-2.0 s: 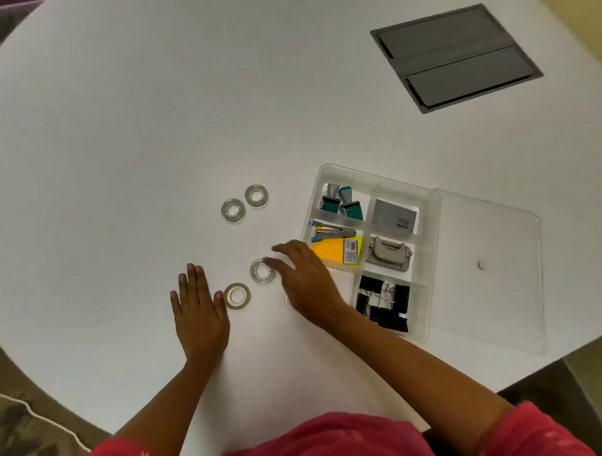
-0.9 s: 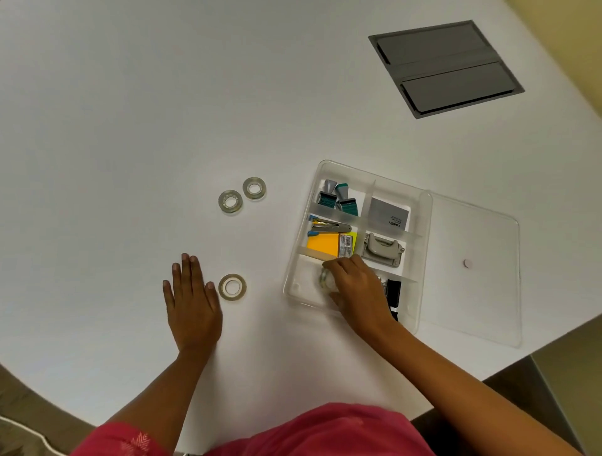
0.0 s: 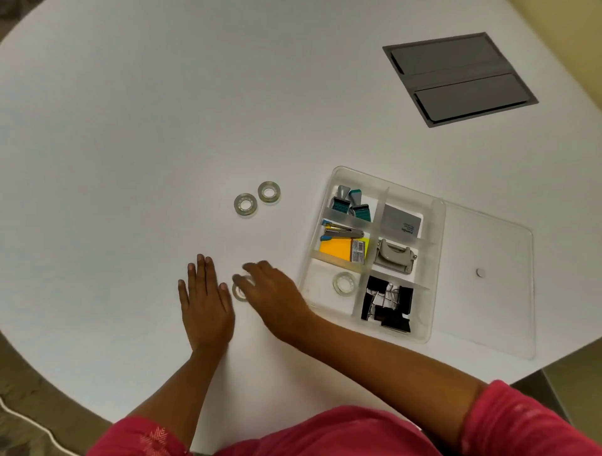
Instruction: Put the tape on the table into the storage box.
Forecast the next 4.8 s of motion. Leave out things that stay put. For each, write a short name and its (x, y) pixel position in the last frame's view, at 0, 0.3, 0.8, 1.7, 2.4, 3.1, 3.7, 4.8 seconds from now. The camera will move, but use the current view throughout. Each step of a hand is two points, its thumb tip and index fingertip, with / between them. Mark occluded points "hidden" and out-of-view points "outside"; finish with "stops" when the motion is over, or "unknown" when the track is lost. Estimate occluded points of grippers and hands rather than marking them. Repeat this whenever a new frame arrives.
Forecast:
tan tape roll: (243, 289) (271, 283) (324, 271) (320, 276) stops
clear tape roll: (269, 192) (269, 192) (269, 192) (269, 192) (267, 195) (334, 293) stops
clear tape roll: (245, 204) (245, 204) (245, 204) (245, 204) (245, 204) (245, 204) (245, 204) (302, 239)
right hand: (260, 293)/(244, 277) (248, 293)/(233, 281) (320, 286)/(322, 256) (306, 240)/(283, 218) (281, 200)/(264, 179) (355, 310)/(336, 288) (288, 240)/(268, 222) (294, 252)/(299, 223)

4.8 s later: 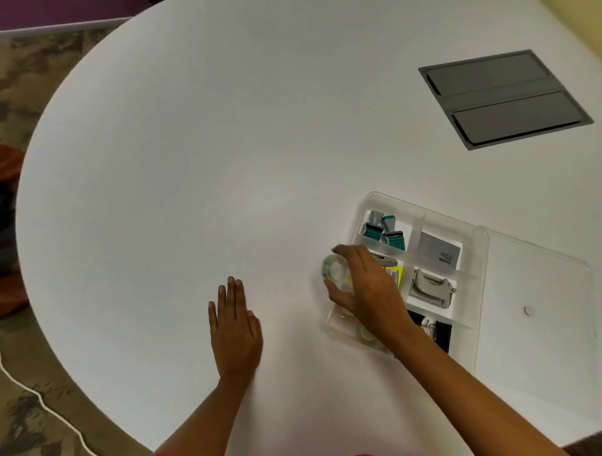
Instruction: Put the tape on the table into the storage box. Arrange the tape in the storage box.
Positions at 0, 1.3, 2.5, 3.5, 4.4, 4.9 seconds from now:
clear tape roll: (335, 269) (346, 322) (346, 322) (346, 322) (347, 318) (352, 305)
left hand: (245, 316)/(234, 286) (308, 305)/(311, 297) (330, 313)/(328, 321) stops
right hand: (326, 283)/(333, 253) (402, 345)/(390, 339) (386, 324)/(388, 319) (383, 343)/(378, 337) (370, 337)/(362, 334) (374, 330)/(368, 324)

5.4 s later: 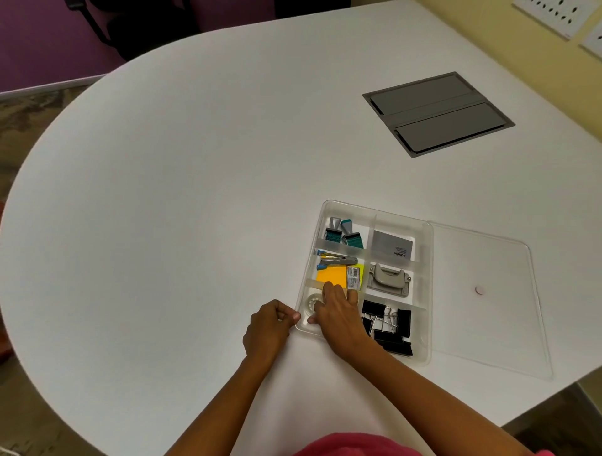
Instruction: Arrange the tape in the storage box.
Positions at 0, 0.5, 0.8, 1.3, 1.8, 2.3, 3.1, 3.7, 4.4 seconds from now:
clear tape roll: (316, 304) (315, 316) (312, 317) (317, 317) (317, 317) (316, 319) (316, 320) (316, 319) (324, 323)
right hand: (314, 326)/(328, 317) (319, 324)/(323, 314) (324, 313)/(314, 310) (336, 317)/(317, 301) (348, 319)/(335, 299) (322, 313)/(313, 303) (325, 322)/(322, 319) (320, 314)/(310, 303) (450, 353)/(446, 340)

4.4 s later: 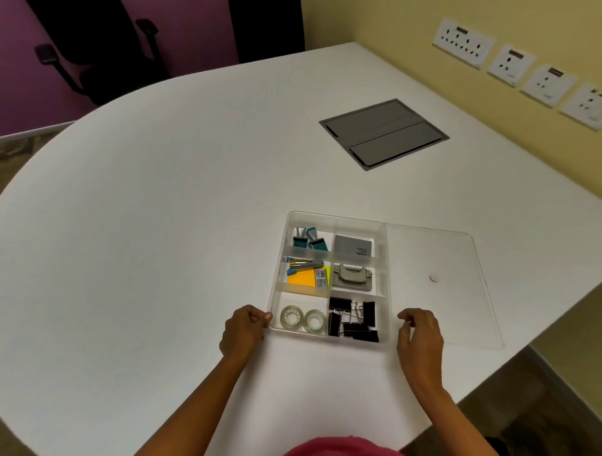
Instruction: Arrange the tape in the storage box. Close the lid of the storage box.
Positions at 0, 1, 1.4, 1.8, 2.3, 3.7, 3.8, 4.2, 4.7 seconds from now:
clear plastic lid with red sticker: (436, 280) (451, 288) (448, 239) (386, 218) (345, 276) (332, 274) (332, 274) (331, 276) (332, 286)
left hand: (270, 313)/(267, 322) (270, 312)/(268, 325) (269, 313)/(269, 328) (269, 313)/(269, 328) (275, 319)/(273, 333) (270, 338)/(275, 340) (271, 338)/(274, 339) (283, 279)/(278, 285) (289, 213)/(283, 220)
right hand: (407, 331)/(402, 319) (416, 324)/(418, 330) (481, 288)/(483, 295) (473, 299)/(470, 305) (410, 353)/(409, 342) (395, 338)/(393, 344) (394, 337)/(397, 344) (382, 280)/(387, 289) (373, 220)/(378, 226)

